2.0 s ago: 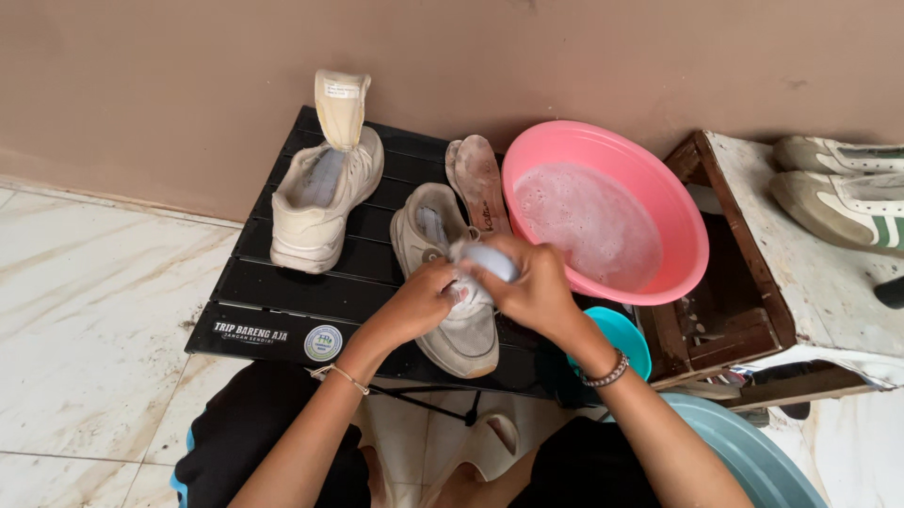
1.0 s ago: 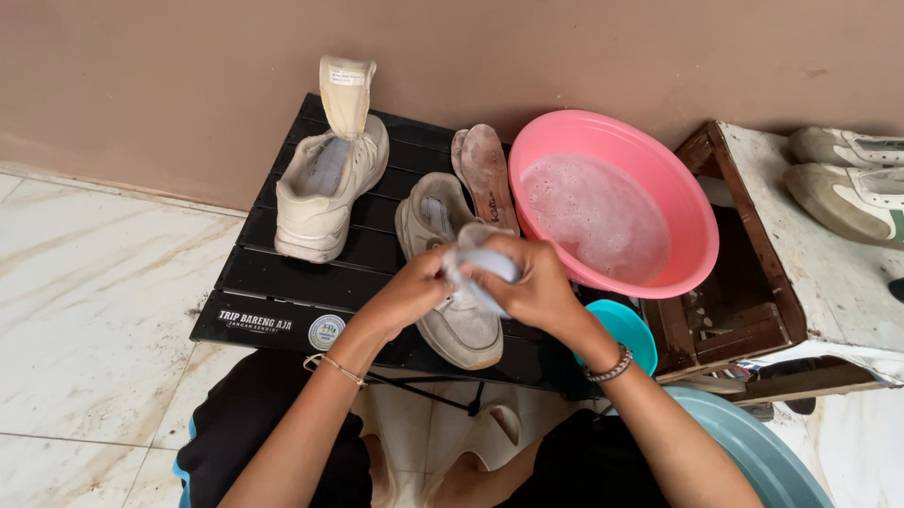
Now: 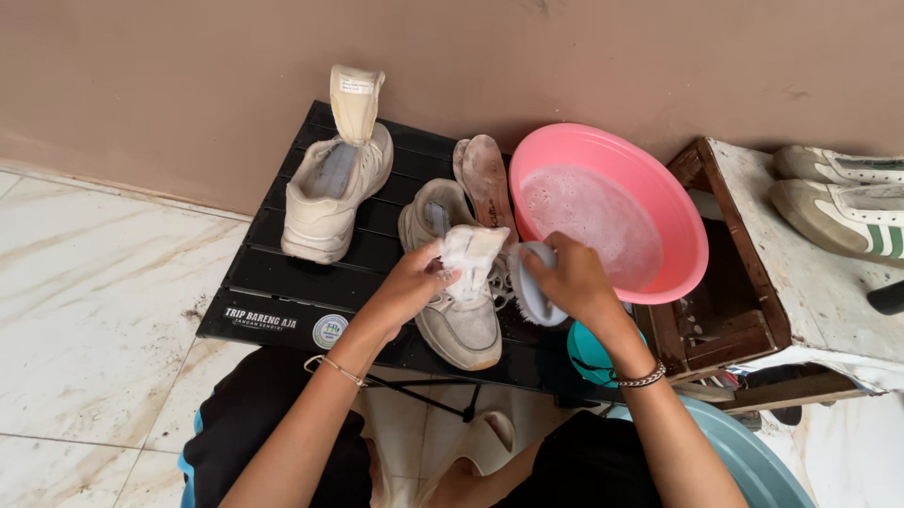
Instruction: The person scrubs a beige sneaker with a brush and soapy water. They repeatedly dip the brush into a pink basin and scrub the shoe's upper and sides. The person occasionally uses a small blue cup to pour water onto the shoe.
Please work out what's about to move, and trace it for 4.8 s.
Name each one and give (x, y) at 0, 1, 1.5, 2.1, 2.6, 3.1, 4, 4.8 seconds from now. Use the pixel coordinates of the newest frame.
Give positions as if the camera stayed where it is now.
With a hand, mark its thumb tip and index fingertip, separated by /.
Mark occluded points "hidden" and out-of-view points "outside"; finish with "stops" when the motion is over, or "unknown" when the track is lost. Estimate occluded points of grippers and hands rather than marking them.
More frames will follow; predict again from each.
beige sneaker: (452, 275) (435, 277) stops
grey-blue scrub brush: (533, 279) (517, 242) (488, 221) (472, 241) (463, 265) (476, 250) (475, 256) (487, 246)
left hand: (468, 269)/(460, 240) (476, 266)/(455, 249) (450, 235)/(454, 240) (447, 241)/(454, 246) (446, 248)/(450, 252) stops
right hand: (525, 254)/(538, 256) (501, 236)/(519, 241) (456, 221)/(463, 220) (447, 236)/(456, 231) (440, 267)/(445, 255) (454, 245)/(456, 245) (451, 254)/(460, 255) (469, 244)/(472, 242)

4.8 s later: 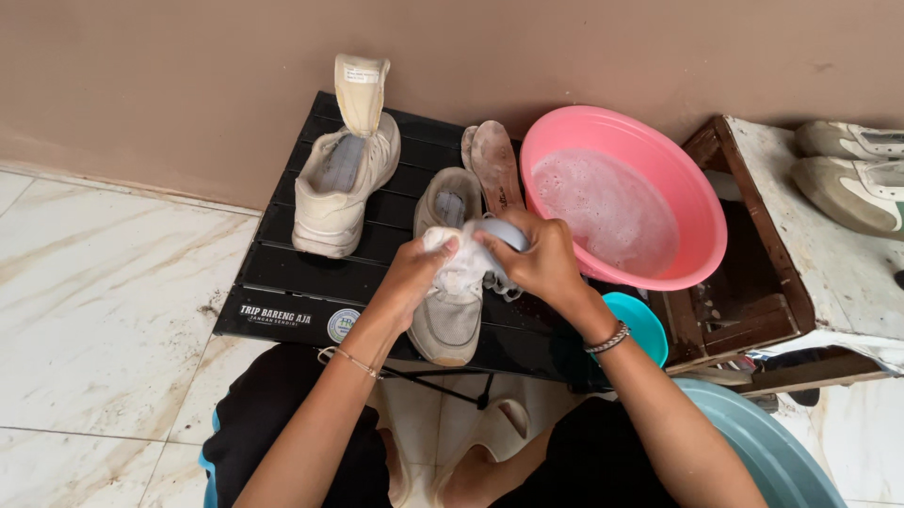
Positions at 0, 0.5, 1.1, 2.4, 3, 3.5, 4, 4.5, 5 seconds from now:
grey-blue scrub brush: (500, 237) (483, 273) (477, 272) (491, 244) (482, 245) (467, 264) (539, 233) (494, 255) (506, 240)
left hand: (462, 245)/(462, 246) (460, 247)/(465, 251) (455, 232)/(466, 247) (461, 207)/(474, 233) (442, 222)/(447, 222) (437, 221)/(447, 220) (482, 252)/(472, 238) (477, 252)/(474, 248) (469, 255)/(466, 241)
right hand: (482, 236)/(484, 233) (463, 279)/(474, 273) (454, 278)/(464, 272) (475, 237)/(490, 241) (461, 246)/(472, 243) (447, 267)/(456, 255) (521, 218)/(530, 221) (472, 248)/(484, 249) (492, 235)/(497, 238)

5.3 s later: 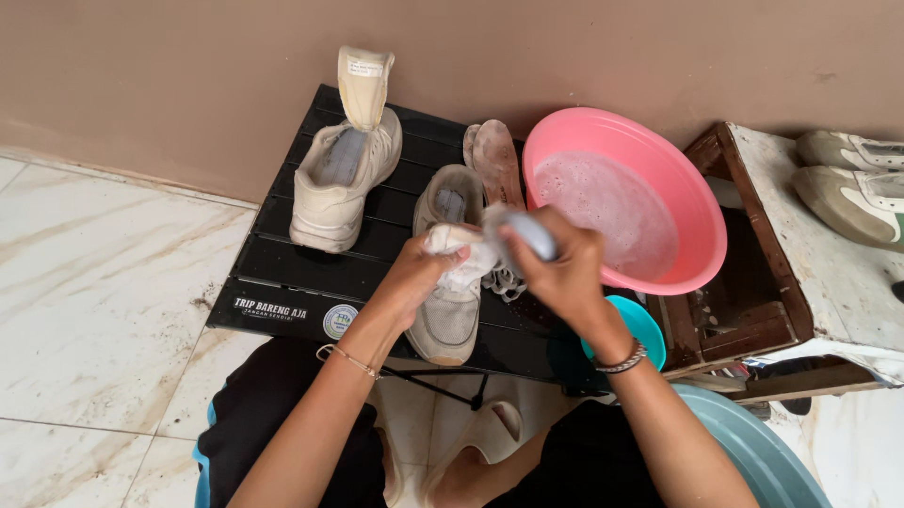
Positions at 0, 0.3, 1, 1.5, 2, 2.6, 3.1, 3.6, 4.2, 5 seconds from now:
grey-blue scrub brush: (524, 236) (533, 233) (540, 237) (514, 244) (495, 279) (494, 291) (521, 237) (534, 242) (502, 256) (504, 287)
left hand: (478, 251)/(480, 234) (478, 245)/(477, 232) (445, 274)/(442, 270) (470, 249)/(467, 257) (472, 246)/(470, 253) (472, 241)/(465, 244) (461, 244)/(457, 249) (497, 285)/(479, 275) (468, 246)/(463, 250) (474, 240)/(464, 246)
right hand: (504, 233)/(511, 233) (520, 218)/(530, 223) (529, 218)/(540, 228) (498, 248)/(511, 243) (479, 293)/(486, 276) (473, 305)/(478, 296) (507, 282)/(507, 282) (520, 254)/(533, 260) (486, 284)/(495, 286) (489, 291)/(513, 296)

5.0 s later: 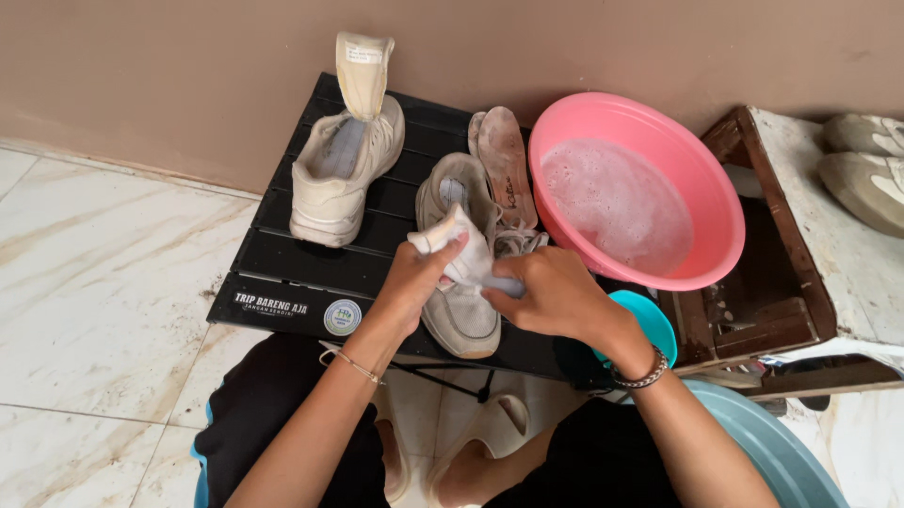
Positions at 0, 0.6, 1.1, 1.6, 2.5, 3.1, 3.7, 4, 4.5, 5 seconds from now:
grey-blue scrub brush: (503, 285) (497, 282) (508, 253) (503, 282) (494, 280) (497, 262) (502, 253) (514, 284) (495, 247) (507, 289)
right hand: (488, 288)/(513, 294) (482, 288)/(505, 293) (489, 256)/(501, 263) (489, 292)/(505, 294) (478, 287)/(498, 294) (470, 266)/(486, 265) (479, 254)/(493, 264) (501, 270)/(512, 276) (469, 244)/(481, 250) (486, 272)/(499, 275)

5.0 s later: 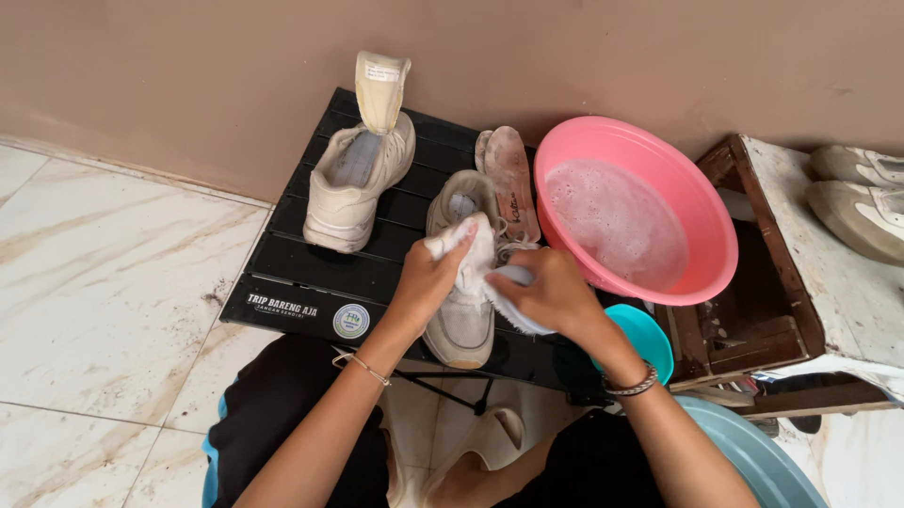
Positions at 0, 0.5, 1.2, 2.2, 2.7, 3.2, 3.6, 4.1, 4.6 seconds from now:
grey-blue scrub brush: (514, 294) (510, 239) (544, 221) (492, 242) (490, 258) (491, 248) (503, 220) (511, 217) (499, 235)
left hand: (483, 228)/(478, 235) (482, 280)/(487, 259) (465, 247)/(459, 260) (457, 221)/(473, 289) (460, 217)/(474, 269) (461, 212)/(471, 235) (475, 240)/(473, 223) (469, 252)/(470, 231) (470, 254)/(477, 230)
right hand: (495, 276)/(506, 280) (479, 285)/(490, 237) (533, 220)/(546, 216) (480, 245)/(491, 242) (461, 271)/(485, 266) (466, 257)/(466, 250) (481, 222)/(488, 217) (497, 219)/(511, 214) (480, 236)/(485, 240)

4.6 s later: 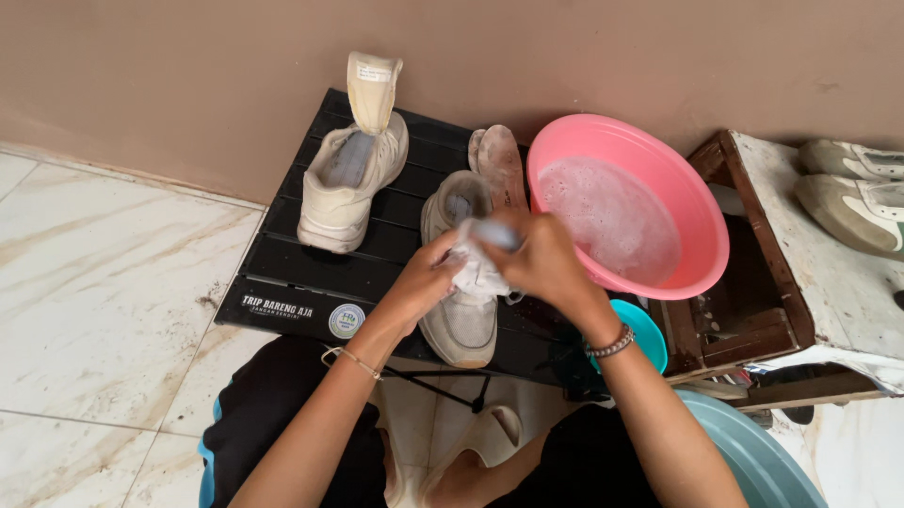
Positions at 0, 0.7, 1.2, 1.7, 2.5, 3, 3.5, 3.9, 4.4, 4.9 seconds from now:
grey-blue scrub brush: (493, 236) (490, 231) (514, 218) (542, 221) (497, 248) (513, 248) (487, 302) (506, 260) (548, 252) (615, 226)
left hand: (465, 255)/(472, 231) (465, 252)/(475, 227) (466, 253)/(477, 225) (478, 251)/(472, 227) (460, 242)/(467, 223) (461, 236)/(463, 226) (457, 232)/(458, 218) (459, 231)/(461, 217) (476, 267)/(490, 249) (463, 317)/(436, 293)
right hand: (474, 237)/(479, 240) (463, 227)/(488, 237) (501, 227)/(511, 221) (522, 222)/(533, 225) (474, 250)/(482, 246) (494, 252)/(500, 249) (472, 316)/(485, 311) (486, 269)/(495, 264) (532, 245)/(538, 242) (597, 226)/(610, 222)

